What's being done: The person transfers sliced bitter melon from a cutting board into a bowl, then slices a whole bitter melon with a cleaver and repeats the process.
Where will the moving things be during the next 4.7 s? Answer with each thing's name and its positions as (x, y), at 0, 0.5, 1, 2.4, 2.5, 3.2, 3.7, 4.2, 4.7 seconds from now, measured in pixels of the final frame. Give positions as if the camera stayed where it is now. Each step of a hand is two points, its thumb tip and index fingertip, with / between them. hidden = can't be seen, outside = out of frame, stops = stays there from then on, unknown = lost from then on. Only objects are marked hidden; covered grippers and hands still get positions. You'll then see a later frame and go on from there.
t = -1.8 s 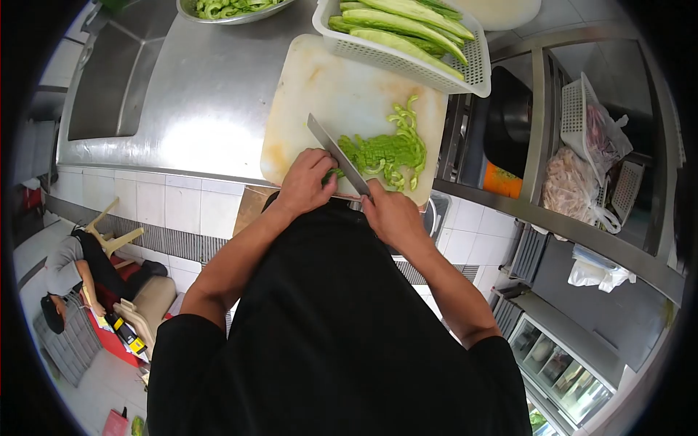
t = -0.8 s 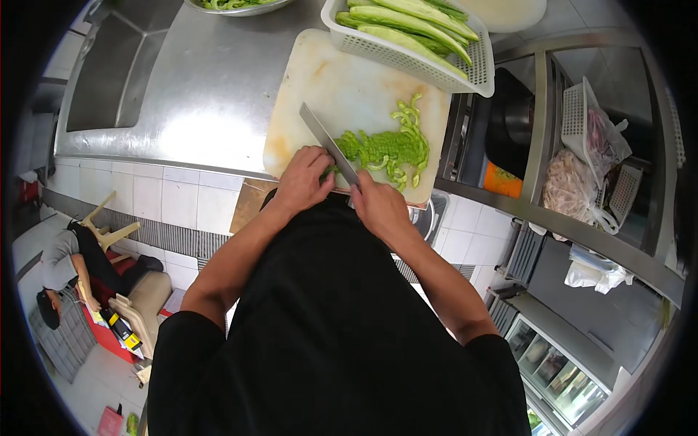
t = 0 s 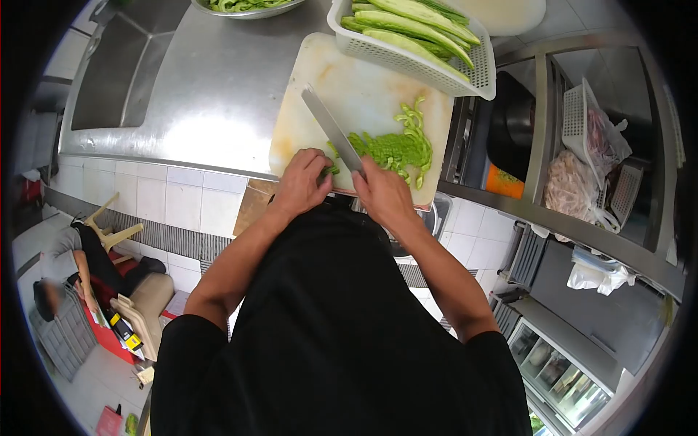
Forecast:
steel cleaver: (333, 131) (326, 132) (383, 102) (472, 177) (472, 180) (467, 187) (432, 135) (454, 191) (416, 166)
bunch of bitter melon slices: (382, 148) (382, 148) (360, 150) outside outside outside hidden hidden hidden
bunch of bitter melon slices: (417, 137) (417, 137) (417, 137) (417, 137) (417, 137) (417, 137) (415, 143) (380, 143) (400, 142)
left hand: (329, 172)/(328, 161) (326, 174)/(325, 165) (343, 175)/(343, 149) outside outside outside (340, 164)/(339, 112) (357, 158)/(368, 103) (400, 169)/(408, 122)
right hand: (355, 171)/(365, 167) (352, 170)/(359, 164) (389, 152)/(397, 148) (456, 209)/(453, 208) (456, 212)/(453, 211) (452, 219)/(448, 220) (436, 169)/(442, 164) (448, 222)/(442, 224) (408, 193)/(404, 199)

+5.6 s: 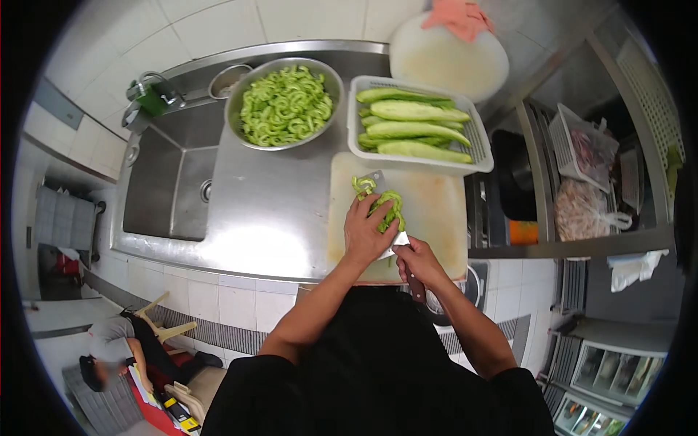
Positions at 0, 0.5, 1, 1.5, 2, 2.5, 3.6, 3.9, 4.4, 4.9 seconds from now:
steel cleaver: (386, 216) (314, 87) (343, 78) (401, 57) (363, 98) (487, 226) (489, 237) (487, 239) (485, 235) (485, 251)
long bitter melon half: (418, 130) (418, 130) (418, 130) (418, 130) (418, 130) (418, 130) (418, 130) (418, 130) (418, 130) (433, 129)
bunch of bitter melon slices: (382, 205) (293, 61) (288, 91) hidden hidden hidden hidden hidden hidden hidden
left hand: (395, 218)/(390, 199) (302, 73)/(294, 55) (350, 193)/(348, 181) (383, 261)/(392, 247) (351, 239)/(353, 231) (333, 190)/(334, 187) (254, 53)/(249, 37) (345, 218)/(357, 202) (296, 150)/(294, 129) (412, 135)/(404, 127)
right hand: (393, 243)/(393, 248) (324, 105)/(334, 108) (359, 105)/(360, 107) (409, 112)/(405, 109) (378, 141)/(376, 137) (481, 261)/(479, 259) (482, 269)/(480, 272) (480, 269)/(477, 272) (480, 267)/(477, 267) (479, 283)/(477, 284)

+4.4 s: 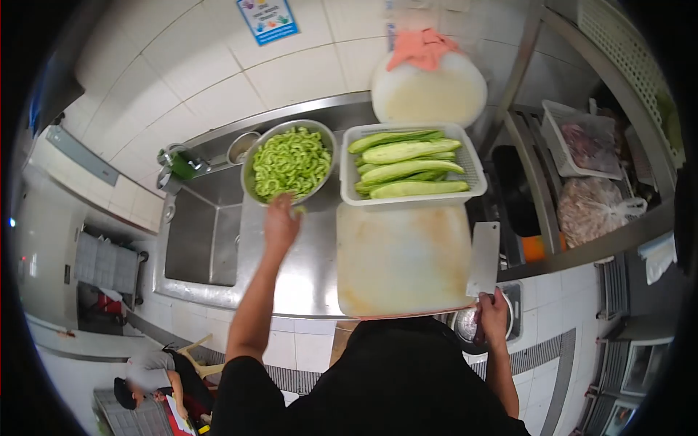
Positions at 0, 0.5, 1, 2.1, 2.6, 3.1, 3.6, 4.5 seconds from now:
steel cleaver: (484, 258) (489, 274) (485, 267) (461, 275) (454, 283) (447, 262) (430, 241) (433, 266)
long bitter melon half: (411, 169) (423, 165) (366, 182) (391, 289) (391, 289) (392, 290) (389, 289) (386, 290)
left hand: (297, 206)/(291, 189) (402, 174)/(395, 168) (378, 201)/(382, 189) (428, 280)/(430, 262) (433, 283)/(437, 267) (430, 284)/(433, 267) (430, 284)/(432, 267) (425, 285)/(426, 269)
right hand: (482, 292)/(480, 292) (485, 308)/(483, 309) (484, 300)/(483, 300) (470, 307)/(475, 301) (467, 315)/(473, 312) (461, 292)/(467, 289) (442, 271)/(448, 269) (449, 297)/(455, 295)

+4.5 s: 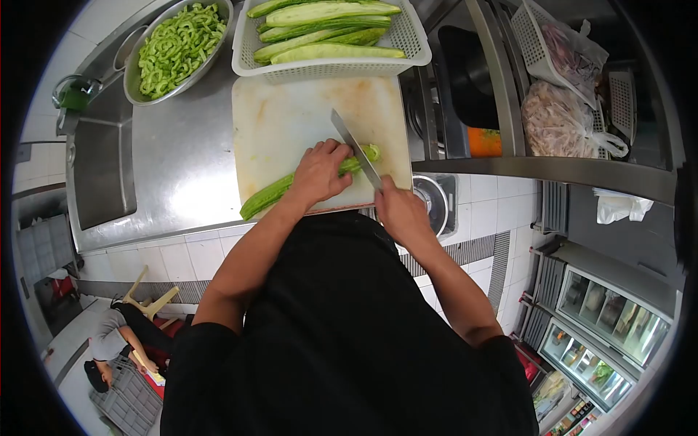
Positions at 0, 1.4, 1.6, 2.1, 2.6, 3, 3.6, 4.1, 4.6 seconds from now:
steel cleaver: (357, 149) (352, 141) (342, 150) (336, 148) (331, 148) (339, 161) (323, 147) (319, 147) (313, 146)
long bitter melon half: (297, 182) (294, 183) (292, 186) (290, 186) (288, 189) (288, 188) (285, 190) stops
left hand: (347, 173)/(348, 153) (338, 173)/(337, 153) (337, 175)/(337, 156) (334, 176)/(334, 157) (331, 177)/(330, 158) (328, 176)/(327, 159) (326, 178)/(325, 161) (322, 177)/(321, 161) (320, 179)/(318, 163)
right hand: (379, 190)/(387, 187) (375, 181)/(383, 174) (364, 188)/(372, 186) (358, 184)/(364, 180) (354, 185)/(362, 181) (364, 195)/(372, 191) (347, 185)/(355, 179) (343, 182)/(351, 180) (339, 180)/(346, 177)

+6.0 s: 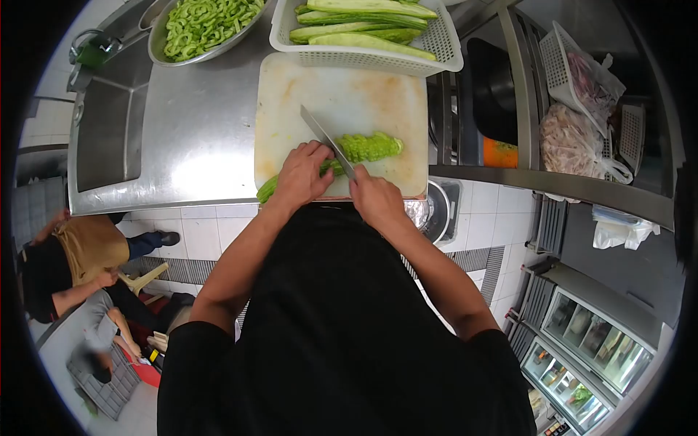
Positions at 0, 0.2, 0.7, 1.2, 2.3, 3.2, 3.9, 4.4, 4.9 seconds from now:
steel cleaver: (328, 143) (327, 130) (336, 132) (379, 155) (351, 132) (352, 146) (339, 113) (334, 120) (334, 124)
long bitter melon half: (297, 178) (296, 178) (300, 176) (334, 167) (331, 168) (337, 167) (338, 167) (335, 166) (332, 168)
left hand: (328, 168)/(329, 155) (329, 167)/(329, 154) (318, 176)/(319, 159) (358, 164)/(363, 149) (352, 165)/(355, 150) (345, 169)/(347, 155) (341, 169)/(343, 155) (339, 170)/(339, 157) (333, 172)/(333, 159)
right hand: (352, 180)/(361, 176) (353, 167)/(362, 165) (357, 168)/(366, 165) (401, 194)/(408, 190) (372, 172)/(379, 167) (374, 183)/(383, 179) (361, 155)/(369, 152) (360, 160)/(369, 155) (362, 164)/(370, 161)

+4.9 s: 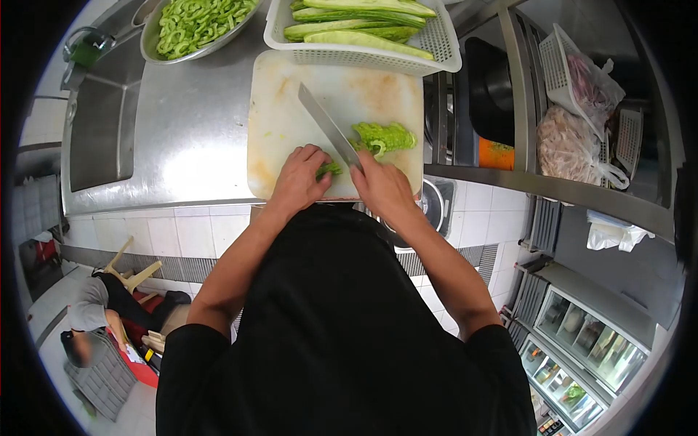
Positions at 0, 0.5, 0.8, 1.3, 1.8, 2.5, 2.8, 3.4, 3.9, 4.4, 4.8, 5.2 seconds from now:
steel cleaver: (328, 124) (321, 128) (306, 124) (300, 118) (296, 126) (299, 160) (296, 150) (292, 165) (284, 164) (272, 154) (366, 118) (408, 139)
long bitter melon half: (326, 169) (321, 170) (318, 172) (312, 175) (308, 176) (301, 181) (300, 181) (296, 185) (293, 186) hidden hidden hidden
pile of thin bitter melon slices: (385, 137) (385, 137) (385, 137) (385, 137) (385, 137) (385, 137) (385, 137) (385, 137) (385, 137) (385, 137) (358, 149) (371, 145)
right hand: (356, 166)/(365, 162) (350, 171)/(358, 163) (333, 163)/(342, 158) (327, 162)/(336, 156) (324, 166)/(334, 161) (331, 191)/(339, 185) (331, 183)/(340, 176) (326, 197)/(333, 190) (316, 194)/(325, 186) (306, 187)/(313, 180) (379, 163)/(389, 162) (410, 182)/(420, 180)

